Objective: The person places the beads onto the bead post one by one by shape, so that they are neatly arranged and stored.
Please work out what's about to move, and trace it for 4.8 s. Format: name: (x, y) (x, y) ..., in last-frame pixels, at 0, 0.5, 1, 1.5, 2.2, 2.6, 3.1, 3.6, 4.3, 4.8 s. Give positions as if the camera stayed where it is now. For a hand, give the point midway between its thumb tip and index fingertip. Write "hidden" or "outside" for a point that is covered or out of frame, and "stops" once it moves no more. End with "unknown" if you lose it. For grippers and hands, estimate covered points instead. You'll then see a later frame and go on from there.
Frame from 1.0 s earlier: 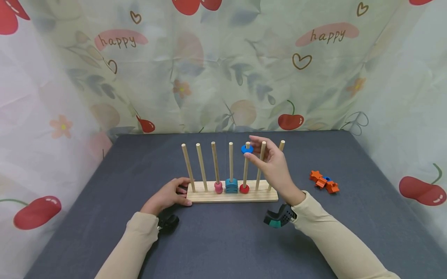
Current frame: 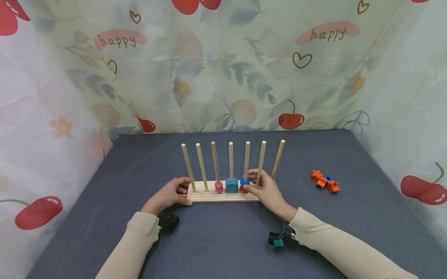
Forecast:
right hand: (245, 177) (244, 181) (244, 181) (247, 182) (270, 189) (298, 169) (320, 164) (320, 176) stops

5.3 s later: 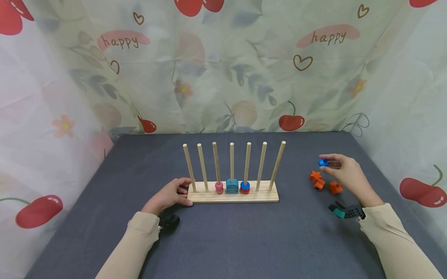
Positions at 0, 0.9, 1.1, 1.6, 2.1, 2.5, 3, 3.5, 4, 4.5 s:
blue round bead: (323, 163) (300, 146) (291, 145) (273, 142) (256, 145) (251, 143) (249, 144) (249, 147) (247, 167) (245, 182)
right hand: (315, 161) (295, 146) (287, 146) (271, 142) (254, 145) (249, 144) (248, 143) (248, 145) (246, 165) (244, 179)

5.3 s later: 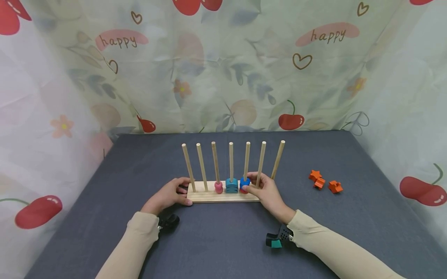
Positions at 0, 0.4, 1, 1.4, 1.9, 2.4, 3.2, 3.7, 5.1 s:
orange star bead: (335, 187) (335, 187) (335, 187) (335, 187) (335, 187) (335, 185) (335, 172) (310, 146) (263, 147)
right hand: (244, 180) (244, 180) (256, 188) (276, 193) (315, 166) (326, 179) (325, 169) (305, 144) (262, 147)

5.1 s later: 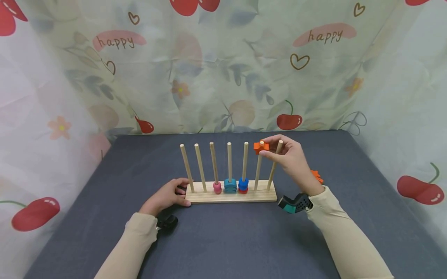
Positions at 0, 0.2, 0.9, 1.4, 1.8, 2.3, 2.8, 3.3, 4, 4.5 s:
orange star bead: (261, 147) (260, 156) (256, 183) (256, 187) stops
orange star bead: (315, 174) (315, 174) (315, 174) (315, 174) (315, 174) (315, 174) (315, 174) (313, 175) (312, 161) (300, 149)
right hand: (260, 147) (259, 155) (257, 183) (256, 187) (259, 181) (291, 162) (310, 165) (308, 174) (306, 160) (297, 147)

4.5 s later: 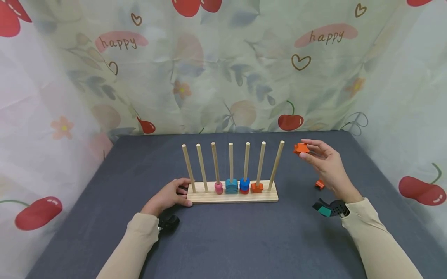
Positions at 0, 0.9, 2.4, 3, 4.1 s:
orange star bead: (301, 149) (283, 130) (261, 168) (258, 182) (258, 182)
right hand: (298, 147) (278, 130) (257, 168) (255, 182) (295, 169)

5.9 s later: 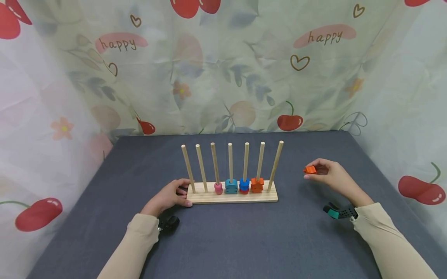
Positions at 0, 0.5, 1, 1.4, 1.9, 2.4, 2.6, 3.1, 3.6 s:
orange star bead: (310, 170) (304, 150) (294, 131) (281, 127) (265, 137) (262, 148) (261, 156) (258, 171) hidden
right hand: (302, 171) (297, 150) (290, 130) (277, 125) (263, 135) (259, 146) (258, 154) (257, 169) unknown

